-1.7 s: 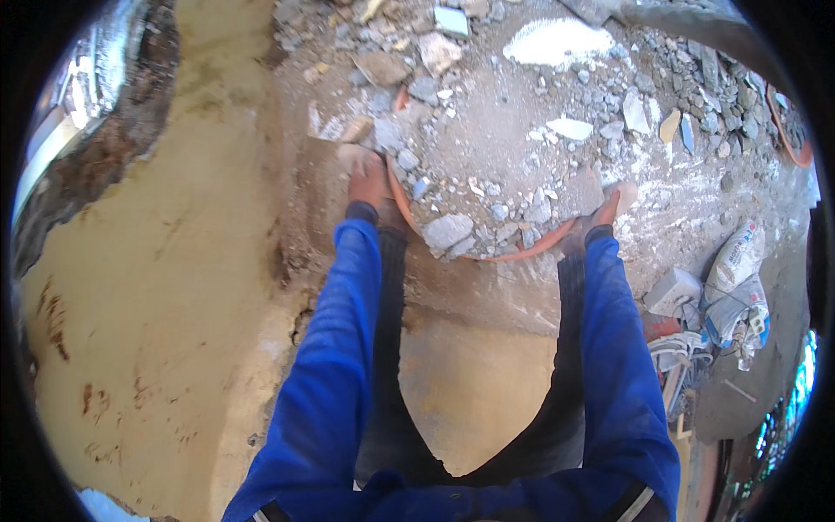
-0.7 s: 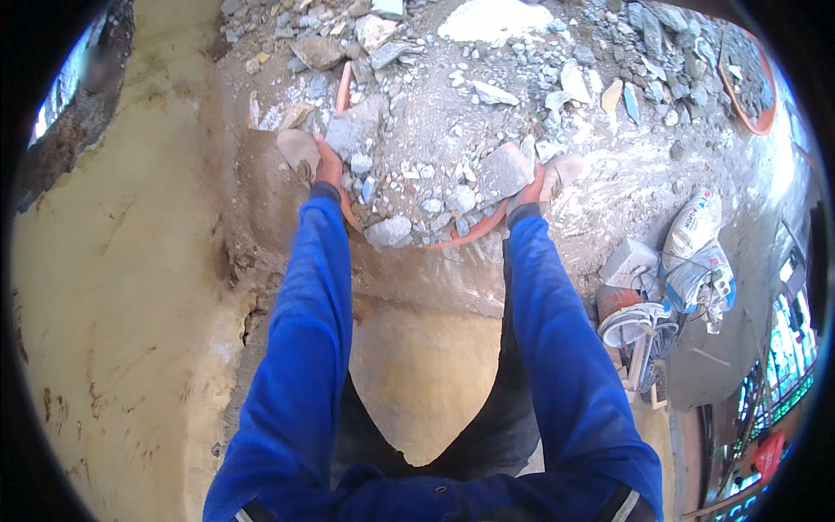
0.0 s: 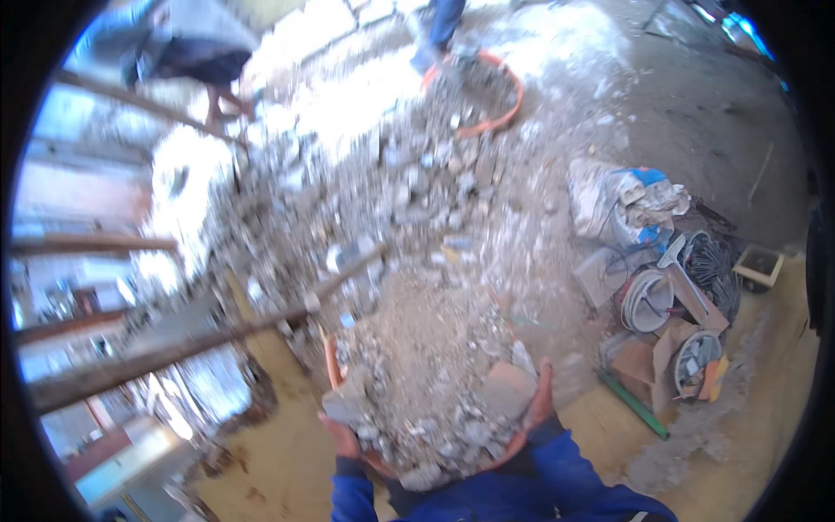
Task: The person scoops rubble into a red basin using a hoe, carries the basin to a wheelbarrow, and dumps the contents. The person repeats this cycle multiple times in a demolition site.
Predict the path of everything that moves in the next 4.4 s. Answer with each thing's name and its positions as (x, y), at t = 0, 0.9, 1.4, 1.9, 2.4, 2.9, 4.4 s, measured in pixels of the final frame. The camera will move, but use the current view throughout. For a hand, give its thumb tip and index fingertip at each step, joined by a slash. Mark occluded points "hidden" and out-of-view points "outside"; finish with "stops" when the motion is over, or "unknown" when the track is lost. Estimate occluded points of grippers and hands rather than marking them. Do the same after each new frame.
orange-red plastic scoop basin: (428, 376) (655, 84) outside hidden hidden hidden hidden
left hand: (321, 411)/(338, 394) (579, 35)/(556, 52) outside outside unknown
right hand: (547, 359)/(513, 357) (754, 149)/(724, 144) (748, 59)/(733, 50) unknown

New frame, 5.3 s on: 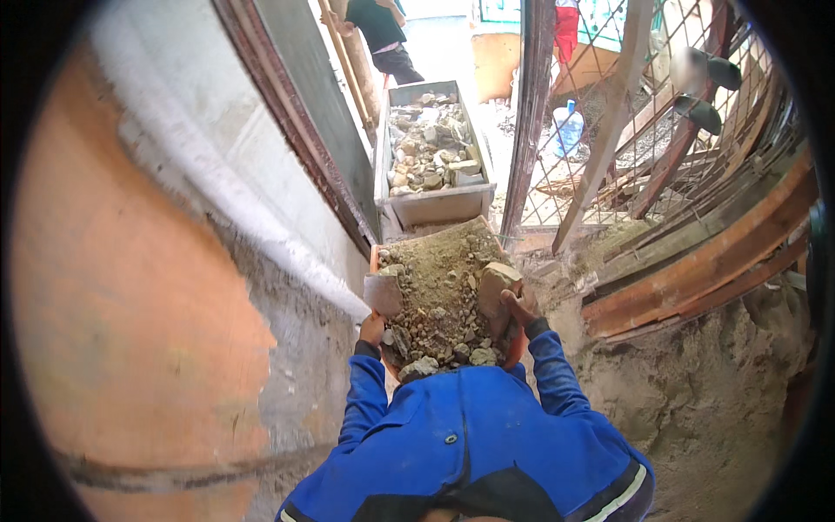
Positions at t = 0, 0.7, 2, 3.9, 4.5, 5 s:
orange-red plastic scoop basin: (445, 303) (427, 153) (425, 172) outside outside outside
left hand: (383, 313)/(384, 313) (385, 152)/(386, 157) (368, 154)/(381, 164) outside outside unknown
right hand: (501, 289)/(510, 277) (464, 109)/(469, 123) (481, 162)/(479, 165) outside outside unknown

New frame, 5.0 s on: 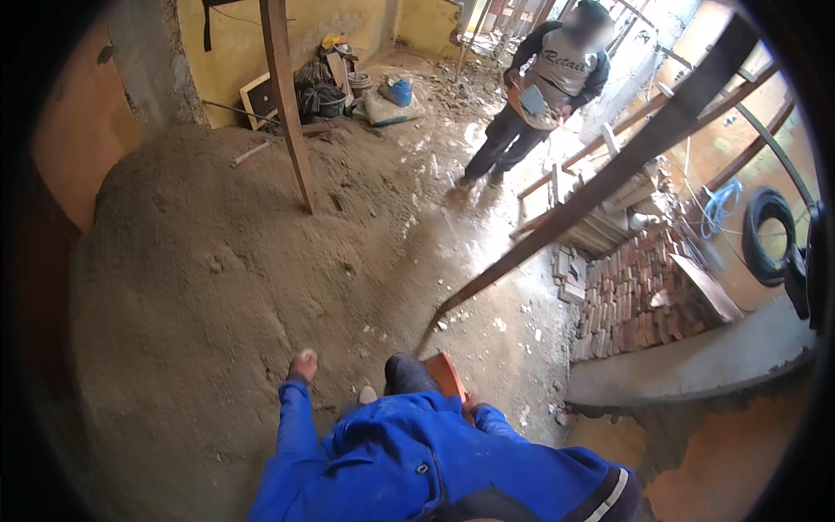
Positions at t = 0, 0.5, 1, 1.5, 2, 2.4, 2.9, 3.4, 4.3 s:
orange-red plastic scoop basin: (445, 380) (451, 265) (430, 186) (450, 143) (455, 108) (472, 84) (468, 80) (437, 33) (428, 40)
left hand: (324, 353)/(322, 351) (317, 303)/(313, 307) (343, 179)/(343, 184) (412, 78)/(412, 81) (371, 97)/(367, 102) (415, 76)/(412, 79) (431, 41)/(429, 44) (385, 42)/(381, 44) outside
right hand: (467, 400)/(476, 395) (434, 275)/(439, 281) (444, 198)/(456, 199) (461, 148)/(469, 155) (462, 106)/(467, 112) (474, 83)/(481, 85) (471, 81)/(474, 84) (441, 31)/(443, 32) (426, 37)/(431, 41)

